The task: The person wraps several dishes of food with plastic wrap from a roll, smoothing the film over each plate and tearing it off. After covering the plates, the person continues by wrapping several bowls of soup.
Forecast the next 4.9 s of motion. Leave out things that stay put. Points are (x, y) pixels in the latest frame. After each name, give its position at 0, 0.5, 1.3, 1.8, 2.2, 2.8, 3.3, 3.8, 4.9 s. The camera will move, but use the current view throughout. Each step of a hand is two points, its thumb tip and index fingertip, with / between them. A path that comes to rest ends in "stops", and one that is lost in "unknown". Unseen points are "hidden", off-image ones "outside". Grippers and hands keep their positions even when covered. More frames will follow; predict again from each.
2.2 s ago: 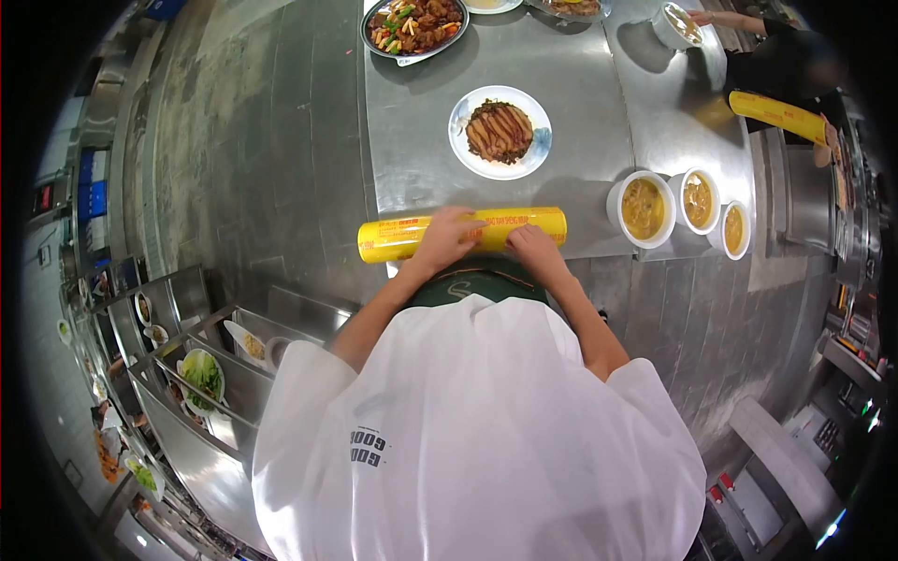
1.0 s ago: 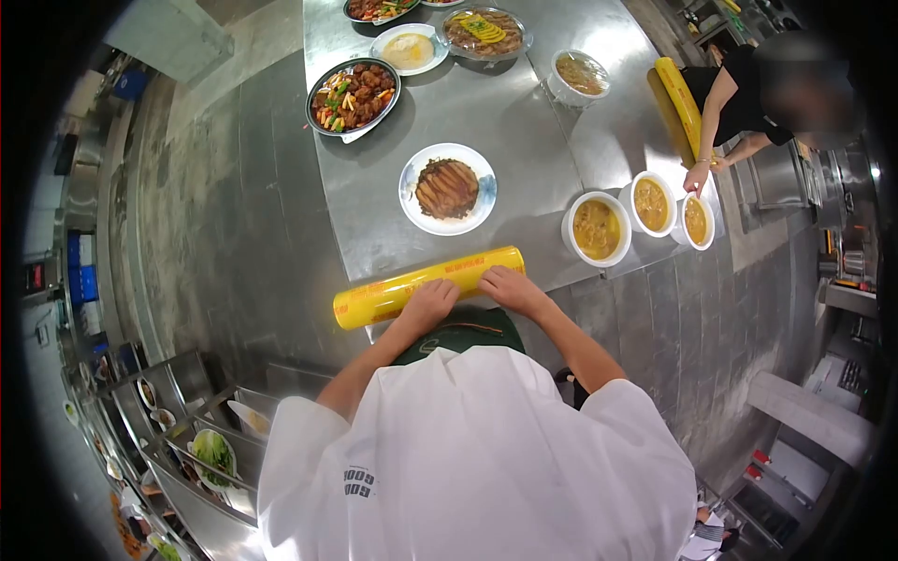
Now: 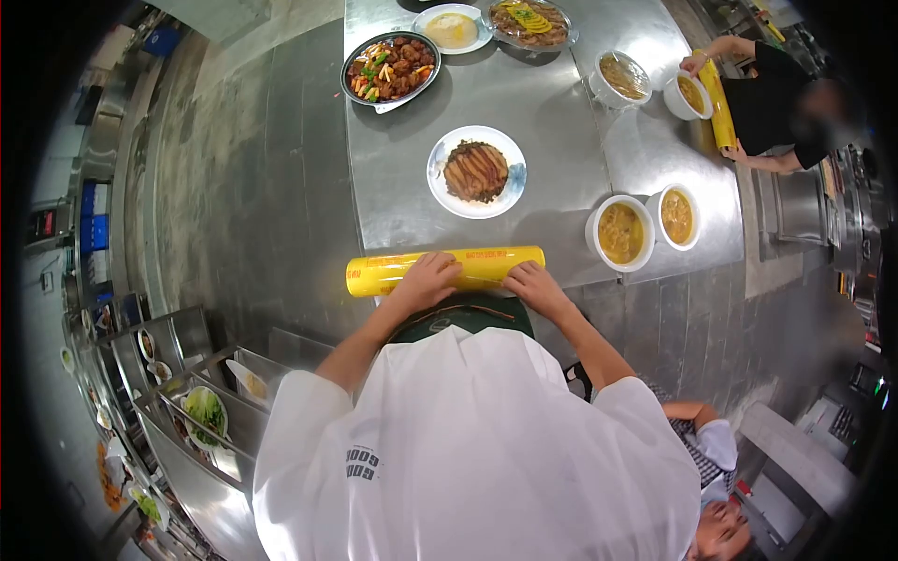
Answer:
yellow plastic wrap roll: (446, 269) (447, 269) (447, 279) (450, 291) (449, 297) (450, 305) (447, 300) (443, 290) (445, 270)
left hand: (455, 287)/(457, 271) (448, 280)/(451, 275) (448, 290)/(452, 281) (442, 298)/(441, 294) (439, 313)/(436, 308) (430, 322)/(431, 319) (418, 317)/(414, 310) (399, 295)/(396, 286) (405, 278)/(409, 268)
right hand: (513, 290)/(508, 285) (514, 293)/(510, 287) (516, 299)/(521, 288) (507, 303)/(513, 296) (497, 315)/(503, 308) (508, 330)/(509, 325) (510, 328)/(509, 324) (505, 318)/(503, 313) (502, 293)/(504, 288)

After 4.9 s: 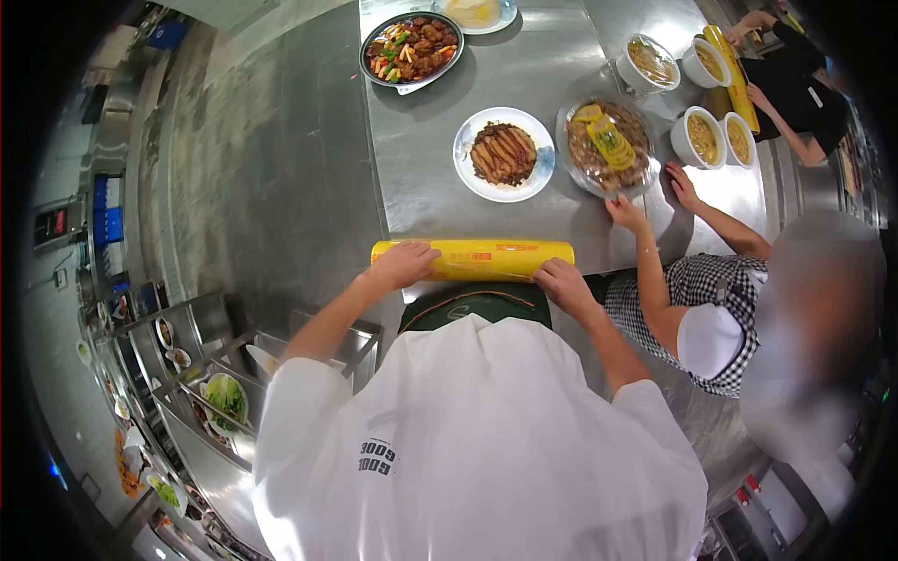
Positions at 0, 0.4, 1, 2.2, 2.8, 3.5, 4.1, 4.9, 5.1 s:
left hand: (429, 269)/(433, 258) (433, 266)/(434, 256) (445, 253)/(446, 243) (438, 284)/(439, 276) (426, 291)/(422, 284) (412, 277)/(403, 272) (406, 281)/(398, 276) (402, 299)/(395, 294) (406, 284)/(397, 282)
right hand: (536, 284)/(538, 278) (538, 280)/(540, 275) (540, 264)/(541, 260) (536, 292)/(537, 288) (537, 293)/(538, 288) (542, 288)/(543, 283) (544, 298)/(548, 293) (551, 305)/(553, 300) (549, 289)/(551, 286)

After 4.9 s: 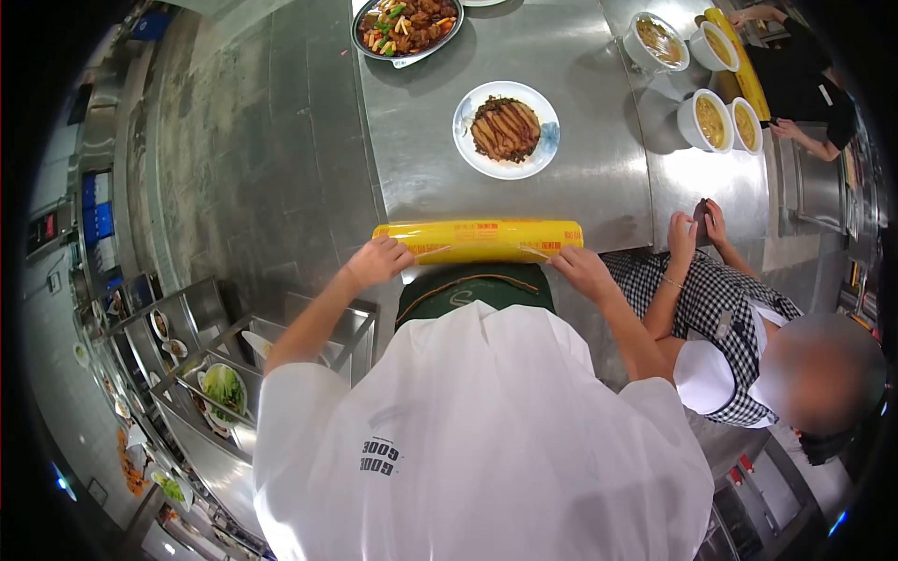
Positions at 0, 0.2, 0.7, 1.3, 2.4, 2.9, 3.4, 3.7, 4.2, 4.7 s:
yellow plastic wrap roll: (477, 241) (477, 243) (478, 231) (485, 237) (488, 210) stops
clear plastic wrap sheet: hidden hidden hidden (482, 301) (502, 187) (510, 114) (507, 151) (510, 148) (504, 148) (499, 153)
left hand: (409, 267)/(403, 262) (414, 251)/(405, 250) (410, 251)/(395, 253) (373, 337)/(347, 349) (389, 124)/(366, 134) (436, 16)/(423, 23) (469, 64)/(470, 61) (470, 61)/(466, 56) (478, 86)/(494, 93) (449, 99)/(458, 97)
right hand: (556, 269)/(558, 265) (554, 252)/(557, 250) (562, 265)/(564, 262) (617, 257)/(599, 253) (656, 187)/(661, 190) (614, 58)/(617, 59) (588, 98)/(589, 95) (596, 98)/(598, 94) (546, 106)/(538, 102) (558, 125)/(554, 119)

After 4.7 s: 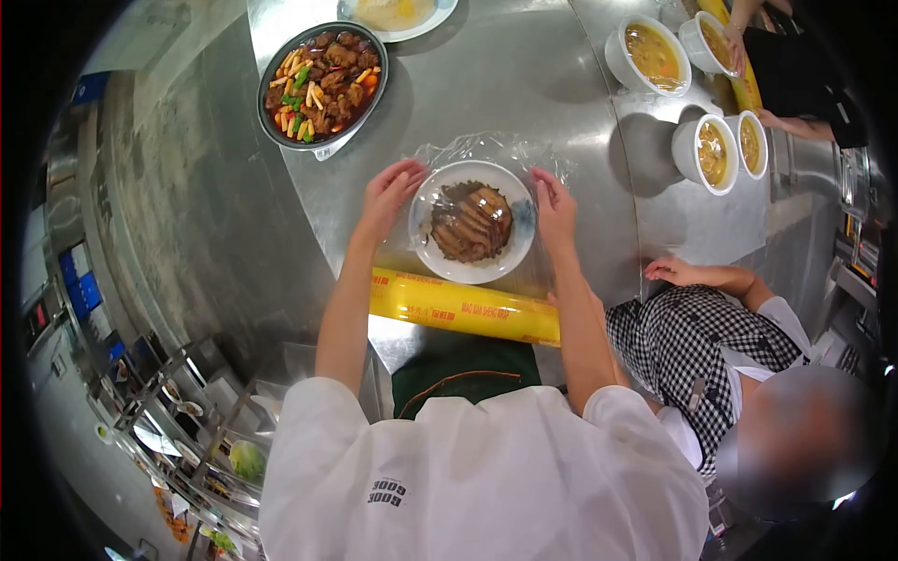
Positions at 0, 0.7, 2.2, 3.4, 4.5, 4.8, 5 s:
yellow plastic wrap roll: (464, 307) (447, 308) (452, 314) (455, 363) (430, 399) (432, 399) (438, 396)
clear plastic wrap sheet: (474, 215) (474, 209) (467, 218) (477, 245) (460, 291) (456, 330) (494, 299)
left hand: (404, 172)/(414, 162) (397, 288)/(392, 289) (353, 293)/(350, 285) (352, 311)/(353, 320) (358, 367)/(359, 366) (356, 354)/(353, 359) (358, 344)/(354, 352)
right hand: (541, 182)/(535, 171) (372, 272)/(369, 266) (547, 326)/(559, 309) (433, 299)/(424, 293) (350, 317)/(358, 308) (382, 336)/(382, 318) (425, 329)/(408, 307)

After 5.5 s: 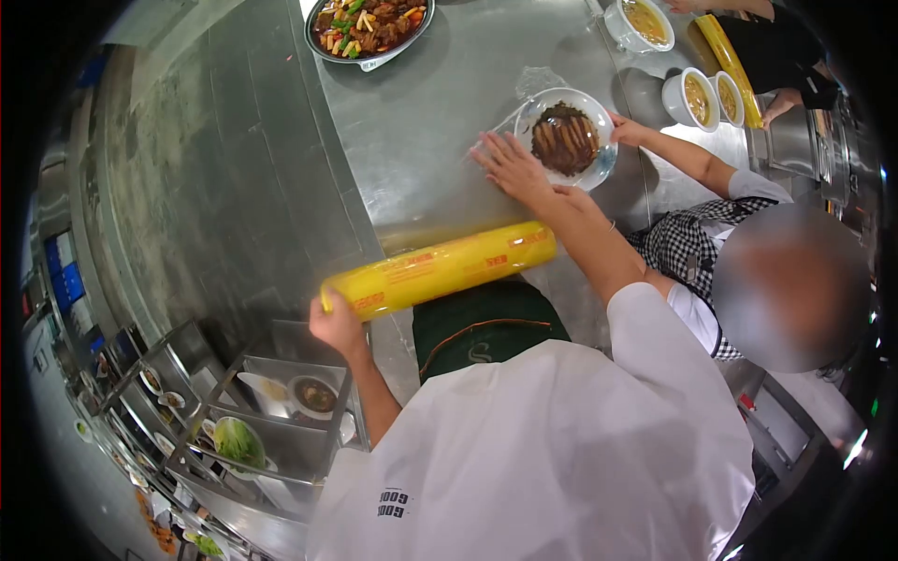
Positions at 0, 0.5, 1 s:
yellow plastic wrap roll: (441, 269) (383, 293) (468, 228)
clear plastic wrap sheet: (560, 136) (640, 140) (640, 140)
left hand: (331, 287)/(340, 296) (278, 336)/(292, 339) (373, 246)/(381, 256)
right hand: (488, 177)/(474, 150) (482, 209)/(486, 188) (546, 190)/(552, 197)

